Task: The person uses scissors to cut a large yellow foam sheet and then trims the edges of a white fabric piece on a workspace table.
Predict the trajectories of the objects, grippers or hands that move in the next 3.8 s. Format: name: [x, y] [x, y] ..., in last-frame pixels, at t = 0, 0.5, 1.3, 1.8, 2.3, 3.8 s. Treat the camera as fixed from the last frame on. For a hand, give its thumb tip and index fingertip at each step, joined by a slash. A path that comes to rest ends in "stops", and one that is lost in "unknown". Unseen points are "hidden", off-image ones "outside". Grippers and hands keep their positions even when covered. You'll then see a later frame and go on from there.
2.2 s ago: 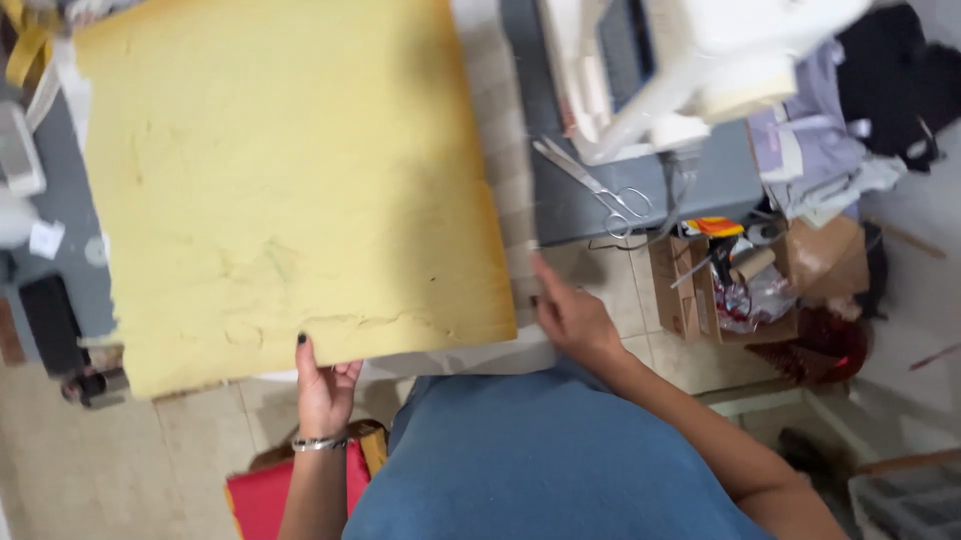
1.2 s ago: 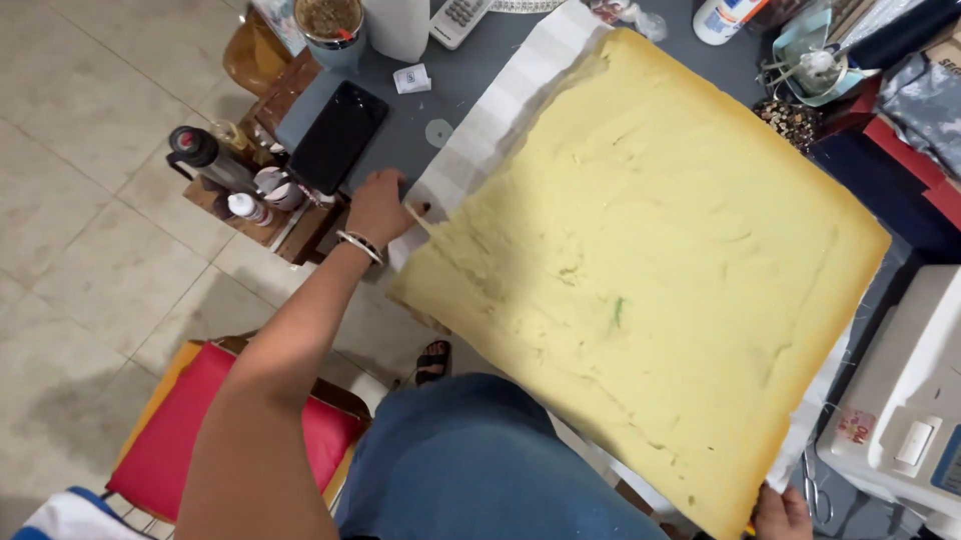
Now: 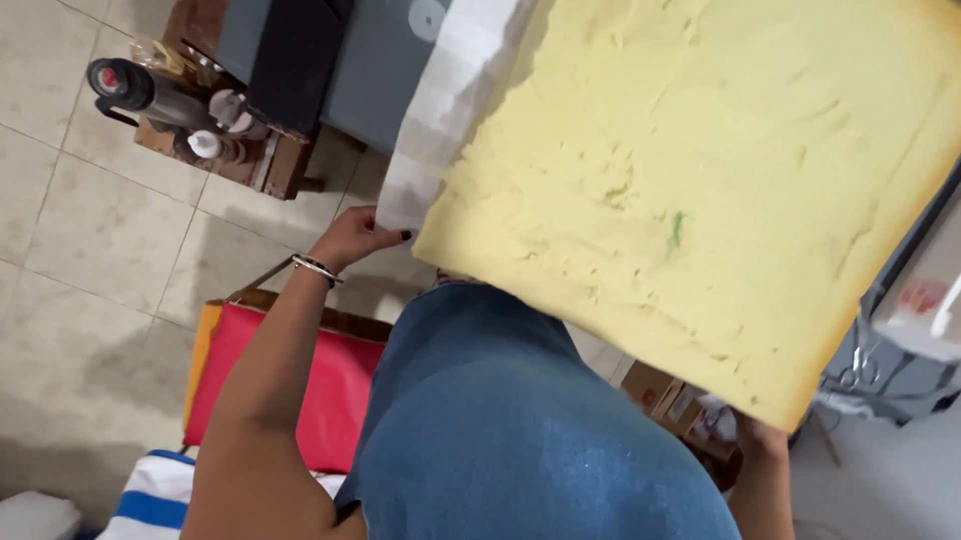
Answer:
yellow foam sheet: [698, 165] [695, 195] [711, 173] [708, 186] stops
white and grey striped fabric: [458, 90] [421, 175] [471, 60] outside stops
left hand: [403, 240]/[398, 230] [380, 252]/[361, 239] [359, 248]/[349, 223] [420, 155]/[425, 138] [491, 135]/[478, 133] [505, 118]/[479, 131]
right hand: [751, 389]/[756, 391] [795, 432]/[820, 423] [775, 429]/[772, 420] [873, 385]/[847, 364] [850, 324]/[832, 307] [844, 318]/[822, 300]

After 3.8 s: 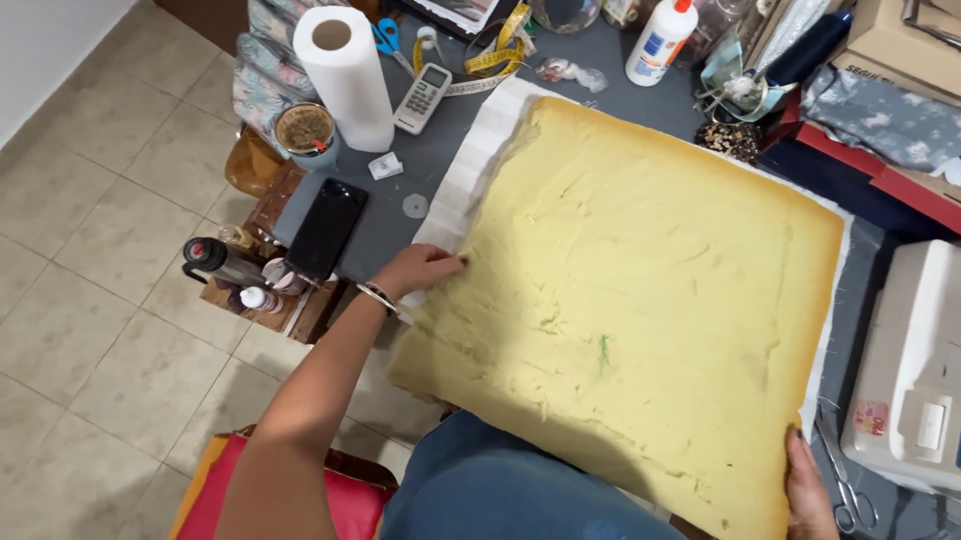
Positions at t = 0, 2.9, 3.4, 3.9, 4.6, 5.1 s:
yellow foam sheet: [628, 307] [597, 258] stops
right hand: [799, 434]/[781, 419] [736, 527]/[738, 517] outside outside outside outside

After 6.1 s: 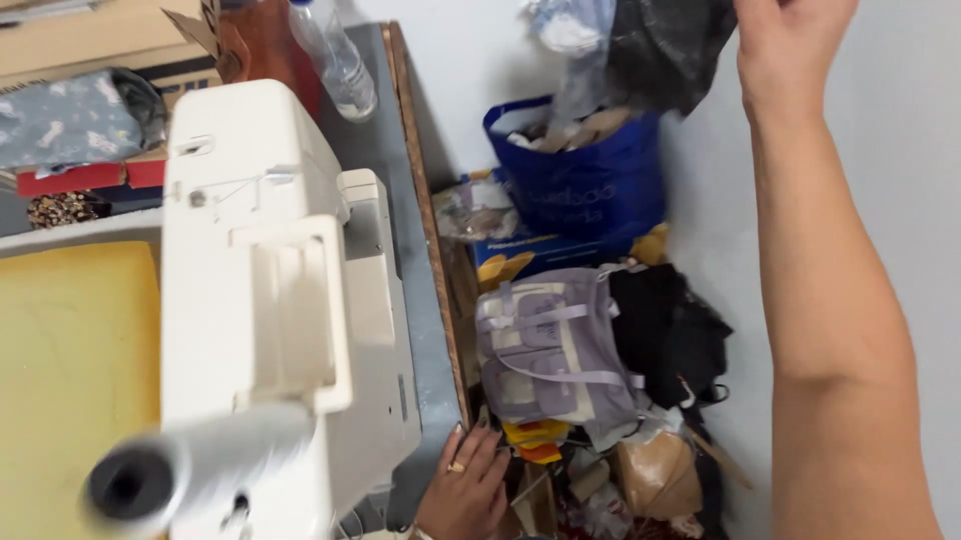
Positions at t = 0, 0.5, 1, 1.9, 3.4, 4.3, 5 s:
white and blue patterned fabric piece: [638, 45] [650, 490] outside outside outside outside [95, 399]
left hand: [505, 484]/[511, 451] outside outside unknown
right hand: outside outside outside outside outside [68, 451]/[97, 448] [180, 497]/[207, 491]

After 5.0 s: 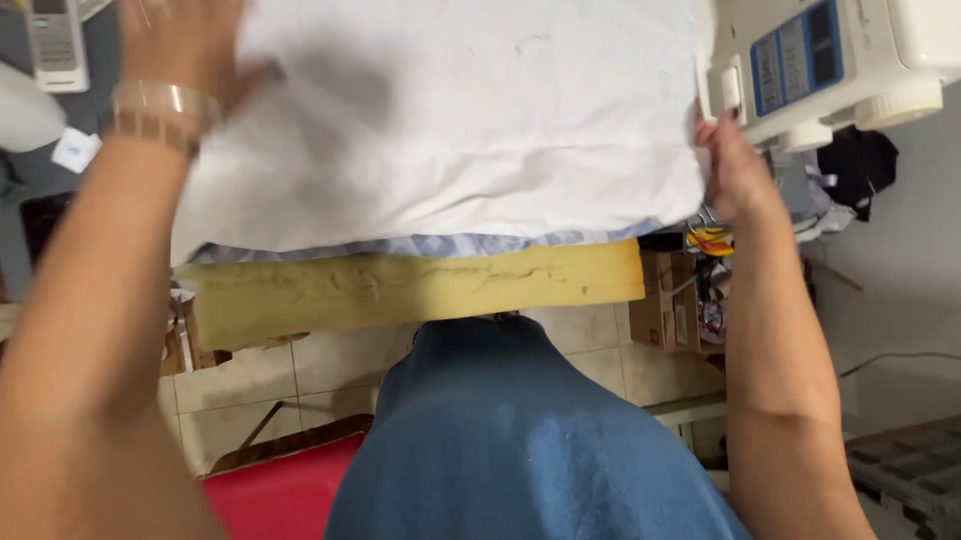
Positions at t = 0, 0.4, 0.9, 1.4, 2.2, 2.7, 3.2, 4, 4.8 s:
white and blue patterned fabric piece: [451, 112] [431, 121] [416, 148] [420, 160] [520, 177] [523, 188] [516, 188] [487, 189] [479, 189]
silver metal scissors: [694, 191] [694, 191] [694, 191] [694, 191] [694, 191] [694, 191] [694, 187] [699, 308] [694, 303]
right hand: [732, 110]/[690, 137] [697, 184]/[701, 173] [654, 274]/[653, 271] [645, 280]/[657, 275] [642, 239]/[657, 239] [703, 198]/[702, 187] [710, 231]/[716, 199] [731, 357]/[738, 330] [720, 345]/[733, 325]

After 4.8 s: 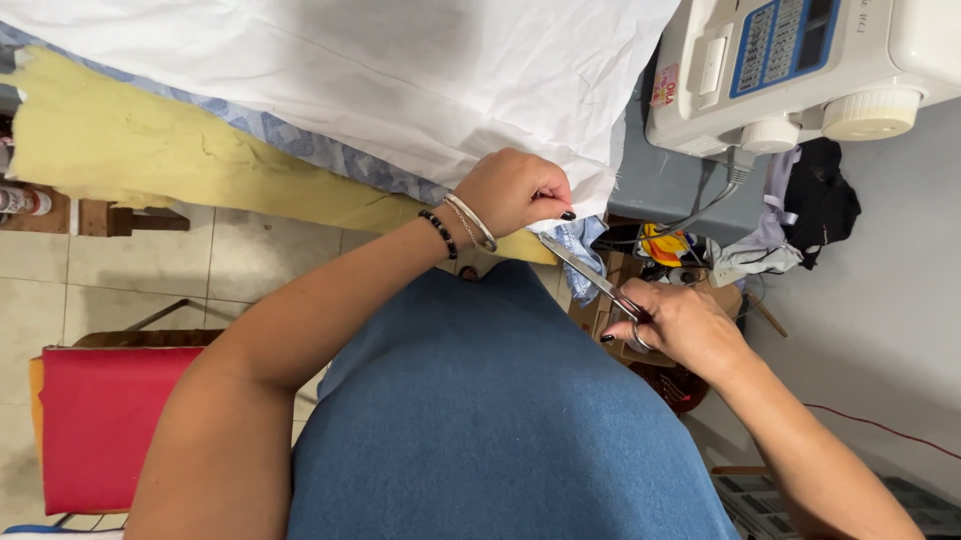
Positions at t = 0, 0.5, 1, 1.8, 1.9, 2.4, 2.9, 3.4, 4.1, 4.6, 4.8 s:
white and blue patterned fabric piece: [390, 78] [390, 78] [391, 78] [395, 65] [389, 68] [418, 72] [417, 73] [420, 73] [431, 73] stops
silver metal scissors: [598, 280] [600, 278] [585, 220] [629, 236] [618, 265] [585, 268] [583, 264] [596, 260] [529, 169] [508, 132] [541, 140]
left hand: [565, 208]/[564, 205] [561, 204]/[559, 201] [557, 211]/[552, 202] [547, 193]/[539, 192] [551, 199]/[544, 199] [558, 202]/[554, 200] [560, 205]/[555, 201] [549, 192]/[547, 190] [531, 232]/[526, 240] [523, 253]/[517, 259] [518, 241]/[503, 249]
right hand: [610, 331]/[631, 314] [608, 323]/[632, 313] [562, 257]/[575, 232] [585, 282]/[601, 259] [602, 319]/[625, 293] [605, 327]/[632, 312] [606, 321]/[631, 310] [599, 316]/[606, 291] [539, 209]/[543, 201] [507, 167]/[524, 174] [546, 195]/[556, 176]

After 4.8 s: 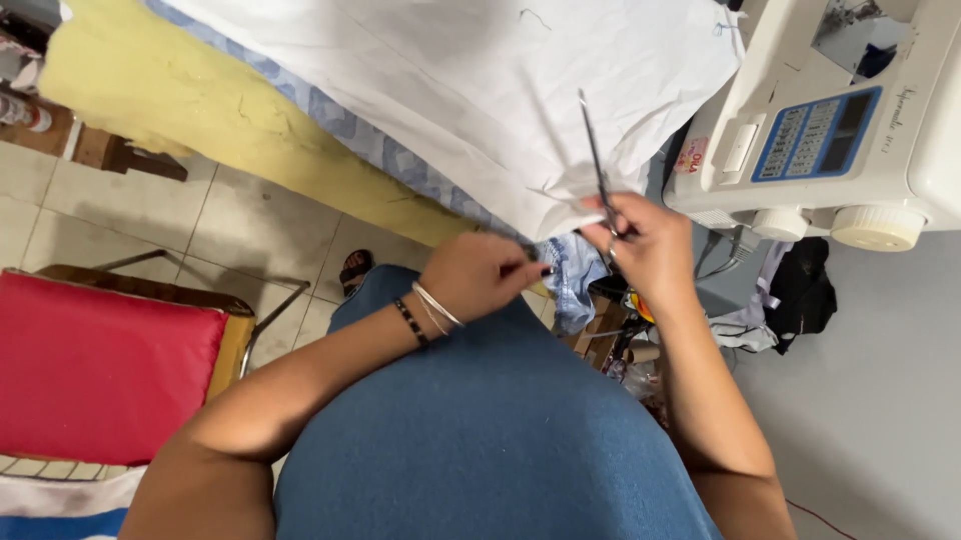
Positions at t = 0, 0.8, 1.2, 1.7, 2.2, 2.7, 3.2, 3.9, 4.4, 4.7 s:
silver metal scissors: [599, 177] [595, 305] [588, 298] [588, 293] [597, 304] [586, 303] [584, 287] [585, 289] [569, 294] [583, 283]
left hand: [539, 267]/[521, 271] [546, 230]/[530, 237] [548, 233]/[535, 243] [547, 234]/[532, 244] [550, 231]/[538, 240] [556, 220]/[546, 224] [560, 222]/[550, 226] [561, 220]/[553, 223] [559, 187]/[553, 189] [553, 215]/[545, 211]
right hand: [575, 229]/[589, 214] [601, 356]/[620, 350] [595, 352]/[616, 344] [590, 335]/[617, 330] [598, 361]/[625, 342] [594, 354]/[622, 339] [587, 343]/[618, 326] stops

